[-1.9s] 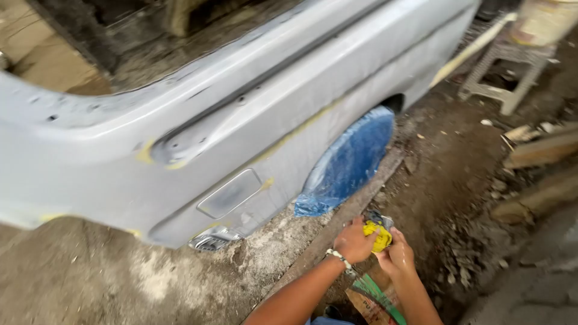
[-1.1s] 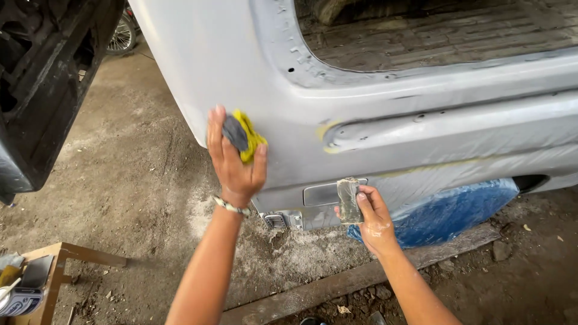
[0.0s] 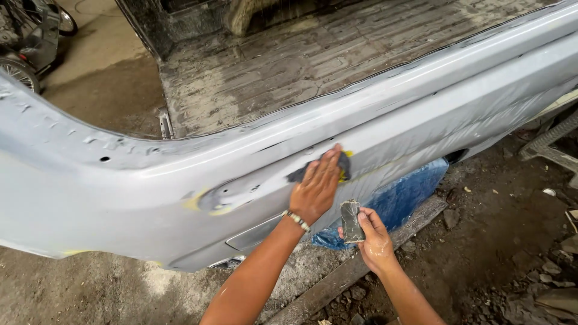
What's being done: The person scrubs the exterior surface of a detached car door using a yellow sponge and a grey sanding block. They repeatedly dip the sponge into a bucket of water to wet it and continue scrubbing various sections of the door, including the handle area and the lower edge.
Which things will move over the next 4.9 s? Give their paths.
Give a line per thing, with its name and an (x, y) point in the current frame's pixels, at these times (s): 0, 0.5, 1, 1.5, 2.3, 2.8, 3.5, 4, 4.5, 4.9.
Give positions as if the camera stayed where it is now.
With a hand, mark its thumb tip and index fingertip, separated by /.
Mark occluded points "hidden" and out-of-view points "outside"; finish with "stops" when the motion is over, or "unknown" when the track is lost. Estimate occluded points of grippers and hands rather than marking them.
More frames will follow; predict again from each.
yellow and grey sponge cloth: (327, 168) (226, 190) (172, 170) (296, 127) (354, 104) (426, 73) (527, 35) outside outside outside
grey sanding block: (351, 221) (362, 216) (339, 219) (399, 192) (446, 126) (509, 86) outside outside outside outside
left hand: (331, 171)/(334, 153) (246, 184)/(221, 193) (209, 171)/(160, 158) (323, 128)/(294, 124) (378, 101)/(357, 102) (448, 76)/(429, 77) (544, 36)/(531, 38) outside outside outside
right hand: (361, 214)/(353, 211) (374, 208)/(364, 203) (351, 212)/(341, 210) (412, 184)/(399, 183) (459, 115)/(446, 116) (525, 76)/(510, 77) outside outside outside outside

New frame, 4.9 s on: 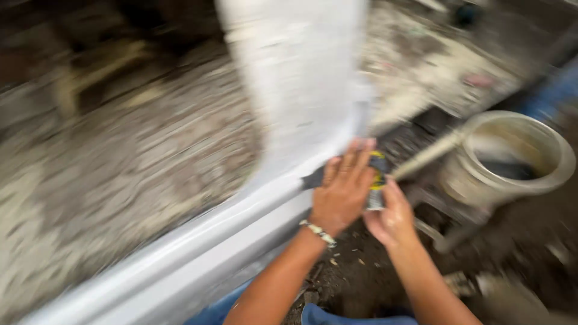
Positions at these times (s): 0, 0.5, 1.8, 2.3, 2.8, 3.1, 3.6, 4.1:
yellow and grey sponge cloth: (368, 169) (487, 137) (493, 157) (504, 133) (507, 137) (527, 135) (521, 136) (527, 135)
grey sanding block: (376, 198) (498, 154) hidden hidden (516, 154) (525, 146) (543, 129) (544, 124)
left hand: (361, 173)/(361, 172) (490, 140)/(489, 129) (505, 156)/(482, 151) (507, 136)/(492, 142) (512, 123)/(506, 128) (533, 125)/(526, 123) (525, 127)/(519, 127) (529, 122)/(532, 122)
right hand: (383, 183)/(375, 169) (504, 155)/(499, 153) (469, 183)/(475, 182) (474, 172)/(480, 160) (522, 146)/(510, 148) (514, 151)/(504, 150) (553, 127)/(555, 124) (549, 125)/(549, 122)

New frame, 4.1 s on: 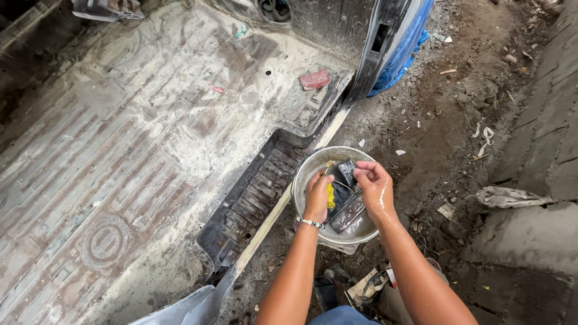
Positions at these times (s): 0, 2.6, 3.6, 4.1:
yellow and grey sponge cloth: (335, 192) outside outside outside
grey sanding block: (349, 172) hidden outside outside
left hand: (332, 176)/(337, 171) outside outside outside

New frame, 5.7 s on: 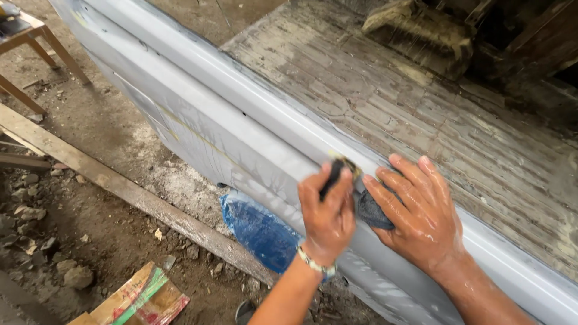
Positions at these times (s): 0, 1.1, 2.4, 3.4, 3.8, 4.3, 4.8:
yellow and grey sponge cloth: (374, 208) (373, 204) (289, 152) (232, 161) (233, 161) (210, 138) (188, 117)
grey sanding block: (339, 177) (308, 138) (251, 168) (257, 180) (246, 177) (192, 132) (210, 148)
left hand: (337, 171)/(335, 156) (325, 157)/(323, 141) (255, 169)/(247, 162) (252, 177)/(251, 176) (245, 173)/(245, 172) (205, 138)/(201, 135) (210, 145)/(207, 141)
right hand: (372, 214)/(366, 178) (369, 215)/(365, 177) (295, 166)/(271, 141) (243, 170)/(211, 153) (245, 165)/(211, 157) (204, 139)/(199, 130) (183, 128)/(181, 118)

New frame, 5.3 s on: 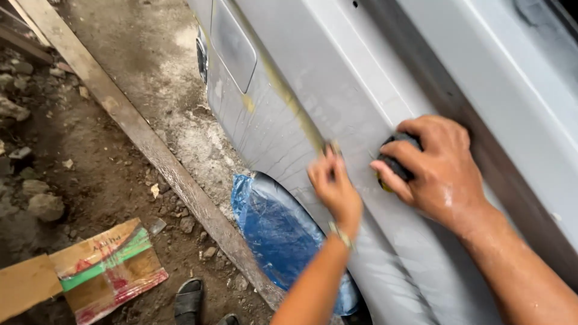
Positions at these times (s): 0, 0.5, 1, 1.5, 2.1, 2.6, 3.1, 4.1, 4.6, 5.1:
yellow and grey sponge cloth: (397, 159) (392, 152) (393, 150) (393, 151) (390, 151) (392, 152) (383, 152) (336, 54) (302, 27) (298, 15)
grey sanding block: (331, 154) (297, 126) (342, 187) (317, 155) (342, 195) (316, 146) (272, 92) (287, 100) (254, 59) (262, 64)
left hand: (338, 160)/(332, 152) (314, 146)/(307, 139) (341, 182)/(332, 169) (328, 168)/(321, 160) (345, 191)/(337, 181) (325, 156)/(316, 146) (292, 110)/(288, 104) (291, 103)/(286, 97) (269, 72)/(265, 70) (266, 58)/(260, 53)
right hand: (376, 167)/(386, 152) (373, 159)/(385, 146) (372, 154)/(384, 140) (373, 158)/(383, 145) (370, 152)/(381, 140) (370, 160)/(379, 147) (366, 156)/(369, 139) (317, 69)/(321, 49) (294, 38)/(293, 19) (291, 32)/outside

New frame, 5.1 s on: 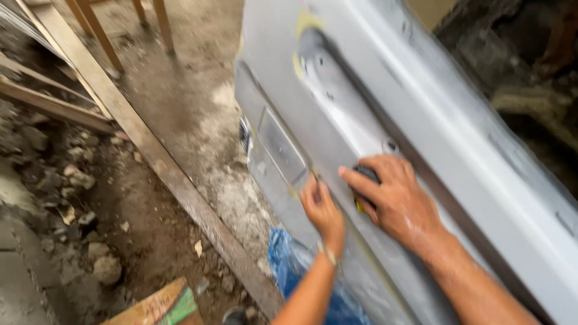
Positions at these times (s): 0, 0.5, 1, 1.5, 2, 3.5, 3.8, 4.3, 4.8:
yellow and grey sponge cloth: (364, 186) (363, 184) (405, 253) (415, 254) (419, 260) outside outside outside outside
grey sanding block: (315, 180) (324, 193) (314, 186) (345, 213) (384, 276) outside (412, 315) (396, 293) (378, 272)
left hand: (319, 176)/(313, 169) (330, 197)/(325, 190) (327, 199)/(323, 193) (356, 234)/(348, 224) (386, 273)/(380, 262) outside/(415, 316) (413, 309)/(400, 296) (402, 301)/(392, 287) (401, 298)/(387, 284)
right hand: (356, 196)/(346, 173) (353, 197)/(348, 178) (394, 259)/(388, 234) (404, 265)/(403, 244) (406, 262)/(405, 243) outside outside/(463, 321) outside/(463, 322) outside/(460, 316)

